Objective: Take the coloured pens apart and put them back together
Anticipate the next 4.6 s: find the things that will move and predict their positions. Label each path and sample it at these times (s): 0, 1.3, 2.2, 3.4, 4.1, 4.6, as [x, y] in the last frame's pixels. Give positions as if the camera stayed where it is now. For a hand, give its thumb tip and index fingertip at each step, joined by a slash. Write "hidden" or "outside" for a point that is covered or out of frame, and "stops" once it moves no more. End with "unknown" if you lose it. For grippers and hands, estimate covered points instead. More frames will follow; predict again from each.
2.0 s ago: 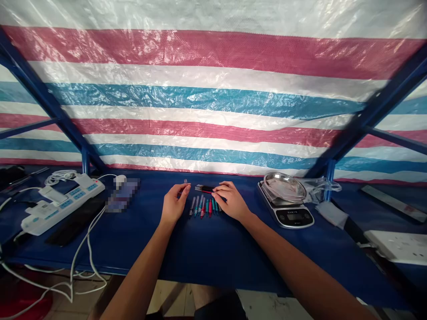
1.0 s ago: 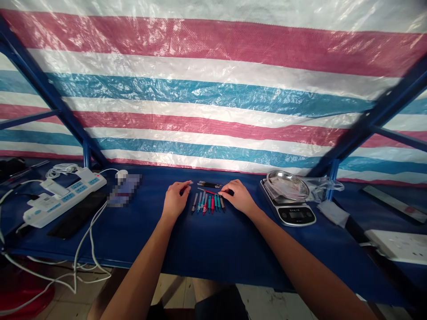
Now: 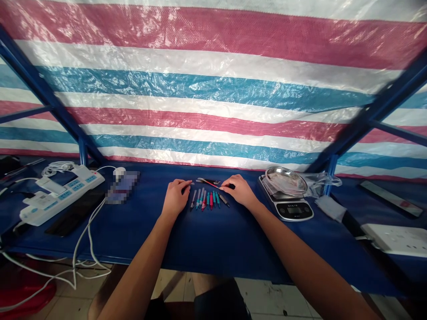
red pen body with refill: [211, 184] [203, 186] [203, 187] [178, 170] [202, 181] [202, 184]
red pen top section: [211, 200] [211, 200] [211, 200] [211, 200] [226, 176] [223, 177]
left hand: [188, 186]/[192, 182] [189, 187]/[193, 184] [194, 187]/[197, 183] [179, 175]/[175, 170] [197, 185]/[195, 182] [199, 186]/[198, 183]
right hand: [221, 187]/[222, 189] [221, 186]/[218, 190] [218, 186]/[214, 189] [209, 214]/[205, 191] [232, 176]/[223, 175] [233, 177]/[222, 177]

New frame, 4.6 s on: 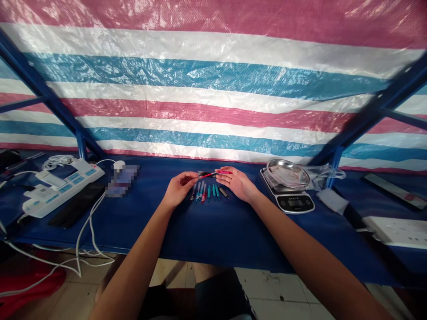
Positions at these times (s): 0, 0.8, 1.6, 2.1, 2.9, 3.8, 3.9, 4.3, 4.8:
red pen top section: [223, 170] [215, 178] stops
right hand: [233, 169]/[222, 170] [222, 176]/[218, 174] [219, 177]/[217, 177] [216, 181]/[215, 176] [215, 181]/[214, 178] [215, 183]/[214, 179] [215, 181]/[214, 180] [215, 182]/[215, 179] [218, 177]/[216, 183]

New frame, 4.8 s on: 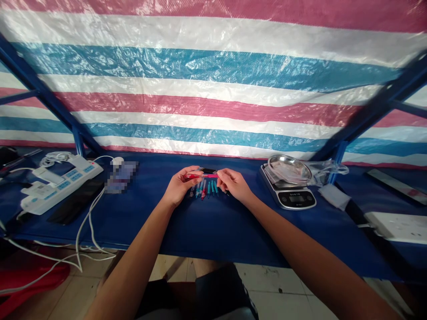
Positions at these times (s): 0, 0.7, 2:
red pen body with refill: [199, 176] [203, 168] [195, 161]
red pen top section: [212, 176] [213, 169] [199, 154]
left hand: [201, 180]/[198, 167] [201, 178]/[195, 161] [192, 170]/[190, 168]
right hand: [218, 173]/[216, 179] [219, 171]/[218, 170] [216, 174]/[218, 172]

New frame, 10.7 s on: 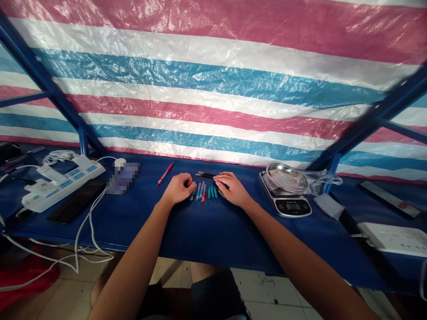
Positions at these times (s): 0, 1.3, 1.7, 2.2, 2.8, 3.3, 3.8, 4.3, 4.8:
grey pen barrel: [193, 193] hidden hidden hidden hidden [192, 178] [195, 181] [194, 183] [195, 189]
grey pen top section: [222, 194] [222, 194] [222, 194] [222, 194] [222, 194] [223, 190] [221, 188] [223, 188] [225, 177]
thin pen refill: hidden [198, 175] [198, 174] [199, 176] [202, 175] [192, 163] [193, 168] [196, 168] [204, 176]
left hand: [193, 184]/[187, 187] [186, 179]/[189, 176] [186, 178]/[190, 177] [189, 178]/[193, 177] [195, 178]/[191, 178] [192, 173]/[189, 165] [193, 173]/[192, 168] [195, 173]/[194, 170] [201, 181]/[202, 176]
right hand: [217, 182]/[211, 181] [216, 184]/[209, 182] [216, 184]/[210, 182] [216, 184]/[211, 183] [221, 180]/[218, 176] [225, 190]/[223, 188] [224, 193]/[217, 187] [226, 190]/[220, 190] [226, 174]/[223, 175]

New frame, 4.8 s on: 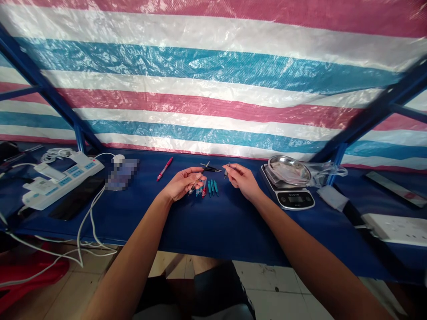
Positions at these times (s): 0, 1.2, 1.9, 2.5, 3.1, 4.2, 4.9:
grey pen top section: [226, 171] [221, 173] [215, 181] stops
thin pen refill: [204, 170] [211, 179] [208, 184] hidden hidden hidden hidden
left hand: [201, 175]/[202, 171] [206, 180]/[203, 181] [205, 182]/[205, 181] [206, 184]/[205, 183] [206, 183]/[204, 182] [206, 184]/[204, 183] [203, 174]/[204, 180]
right hand: [227, 168]/[224, 168] [226, 170]/[221, 171] [217, 181]/[215, 182] [216, 180]/[217, 186] [219, 176]/[220, 187] [217, 185]/[213, 181] [219, 177]/[220, 187]

